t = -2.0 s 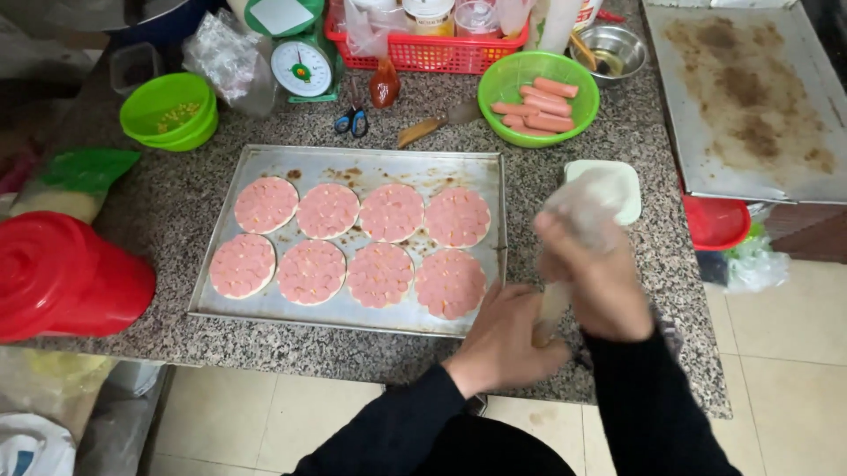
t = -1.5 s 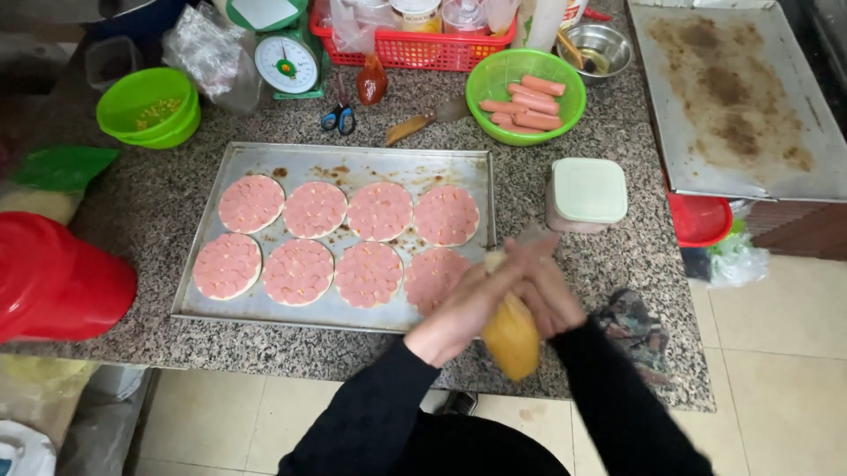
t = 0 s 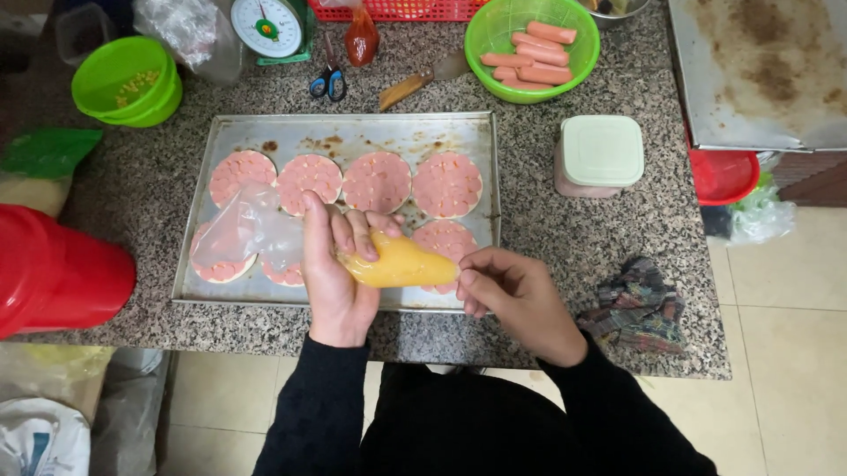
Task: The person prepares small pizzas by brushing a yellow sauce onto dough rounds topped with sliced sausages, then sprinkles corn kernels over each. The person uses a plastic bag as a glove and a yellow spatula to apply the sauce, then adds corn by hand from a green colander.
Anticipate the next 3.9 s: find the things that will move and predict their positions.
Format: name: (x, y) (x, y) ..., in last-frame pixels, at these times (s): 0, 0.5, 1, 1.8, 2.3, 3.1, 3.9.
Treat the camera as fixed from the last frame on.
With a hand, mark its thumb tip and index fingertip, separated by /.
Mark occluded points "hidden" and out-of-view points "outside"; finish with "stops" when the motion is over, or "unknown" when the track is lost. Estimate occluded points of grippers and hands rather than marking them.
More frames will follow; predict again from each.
piping bag of yellow sauce: (386, 262) (359, 239) (357, 192) (410, 132) (418, 152) (394, 154) (359, 116)
left hand: (302, 200)/(343, 254) (262, 175)/(319, 220) (297, 127)/(333, 179) (433, 105)/(448, 142) (446, 120)/(445, 132) (399, 107)/(402, 129) (342, 85)/(352, 119)
right hand: (463, 276)/(453, 272) (454, 260)/(452, 260) (480, 203)/(476, 203) (508, 196)/(518, 183) stops

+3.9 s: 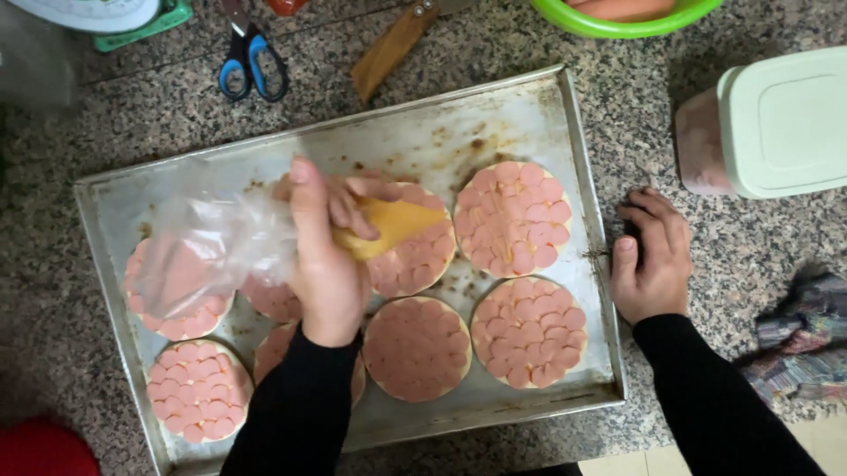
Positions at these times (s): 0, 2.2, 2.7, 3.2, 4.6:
piping bag of yellow sauce: (364, 225) (184, 257) (140, 265) (124, 301) (16, 307)
left hand: (307, 171)/(348, 227) (217, 234)/(213, 217) (199, 232)/(165, 241) (138, 251)/(165, 285) outside
right hand: (627, 238)/(621, 211) (628, 240)/(630, 210) (642, 232)/(645, 207) (454, 296)/(445, 281) (378, 334)/(366, 303)

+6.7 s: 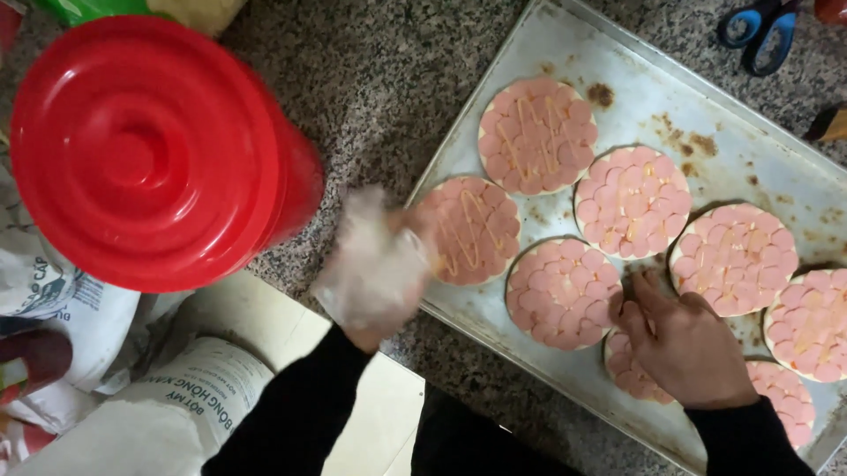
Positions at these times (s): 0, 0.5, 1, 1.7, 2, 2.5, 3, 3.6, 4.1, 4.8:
piping bag of yellow sauce: (384, 258) (358, 261) (543, 294) (491, 241) (488, 313) (503, 316) (659, 354) (638, 369) (561, 321) (772, 407)
left hand: (377, 233)/(387, 215) (398, 192)/(400, 246) (565, 273)/(583, 251) (484, 209)/(504, 204) (495, 244)/(510, 250) (544, 260)/(548, 303) (688, 318)/(655, 329) (709, 363)/(666, 359) (614, 305)/(613, 306) outside/(840, 411)
right hand: (631, 314)/(629, 290) (682, 319)/(676, 287) (680, 375)/(670, 343) (670, 379)/(659, 351) (664, 381)/(655, 347) (694, 397)/(680, 370) (766, 453)/(755, 450) (762, 457)/(749, 449) (765, 455)/(755, 437) outside

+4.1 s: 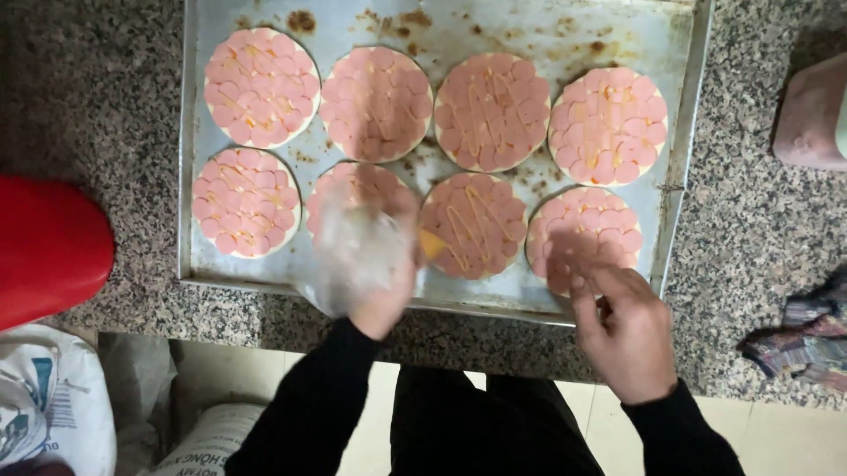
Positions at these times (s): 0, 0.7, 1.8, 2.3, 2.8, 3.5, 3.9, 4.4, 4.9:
piping bag of yellow sauce: (371, 249) (490, 235) (455, 183) (460, 202) (422, 209) (410, 201) (453, 212) (357, 70) outside
left hand: (409, 212)/(418, 213) (582, 189)/(603, 211) (556, 199)/(556, 215) (529, 198)/(525, 211) (331, 153)/(390, 198) (272, 144)/(302, 175) (414, 132)/(410, 211) outside outside
right hand: (580, 283)/(576, 271) (690, 258)/(689, 226) (707, 260)/(694, 232) (713, 259)/(695, 231) (685, 289)/(680, 278) (528, 282)/(522, 278) (466, 227)/(457, 217) (526, 199)/(477, 176) (577, 220)/(542, 203)

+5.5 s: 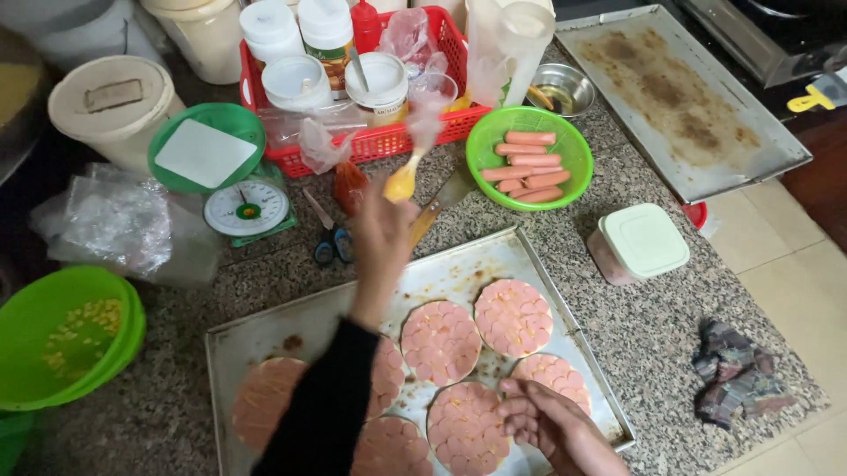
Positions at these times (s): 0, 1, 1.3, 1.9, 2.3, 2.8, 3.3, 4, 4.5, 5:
green colander of corn: (66, 338) (66, 338) (66, 338) (66, 338) (66, 338) (65, 335) (100, 358) (681, 376) (714, 376) (716, 371)
dark patterned cloth: (736, 376) (736, 376) (736, 376) (736, 376) (736, 376) (736, 376) (734, 369) (702, 272) (693, 269) (693, 269)
left hand: (406, 205)/(385, 180) outside/(595, 464) outside outside/(438, 471) (154, 390)/(160, 392) (88, 371)/(91, 368) (91, 424)/(82, 399) (626, 397)/(600, 371) (670, 381)/(630, 357) (673, 374)/(638, 348)
right hand: (532, 391)/(500, 389) outside (723, 430)/(689, 418) (655, 360)/(638, 356) (588, 344)/(574, 342) (625, 362)/(612, 362) (719, 402)/(767, 381) (755, 279)/(753, 266) (680, 364)/(672, 336) (680, 368)/(675, 347)

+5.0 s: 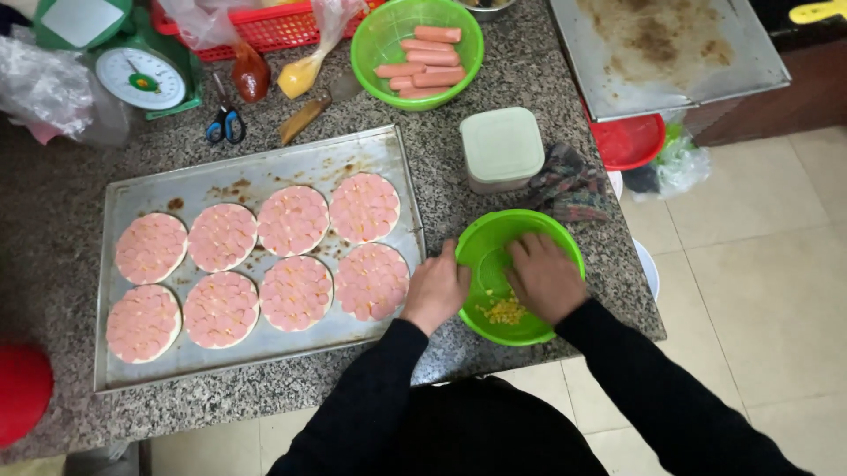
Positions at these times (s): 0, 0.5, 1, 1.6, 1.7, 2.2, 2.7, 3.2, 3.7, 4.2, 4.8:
handful of corn kernels: hidden hidden hidden (522, 270) (523, 266) (534, 277) (360, 285) (189, 258) (143, 243) (163, 235) (157, 232)
left hand: (464, 268)/(454, 246) (461, 263)/(456, 243) (457, 265)/(445, 249) (451, 257)/(437, 235) (445, 260)/(438, 239) (429, 290)/(435, 274) (330, 298)/(322, 270) (165, 270)/(162, 245) (139, 243)/(134, 233) (122, 240)/(131, 239) (116, 249)/(131, 242)
right hand: (506, 276)/(510, 257) (510, 288)/(520, 270) (466, 307)/(479, 313) (496, 259)/(501, 271) (501, 256)/(503, 271) (513, 242)/(516, 268) (346, 252)/(343, 269) (172, 247)/(181, 253) (143, 244)/(150, 246) (173, 242)/(180, 234) (156, 242)/(164, 235)

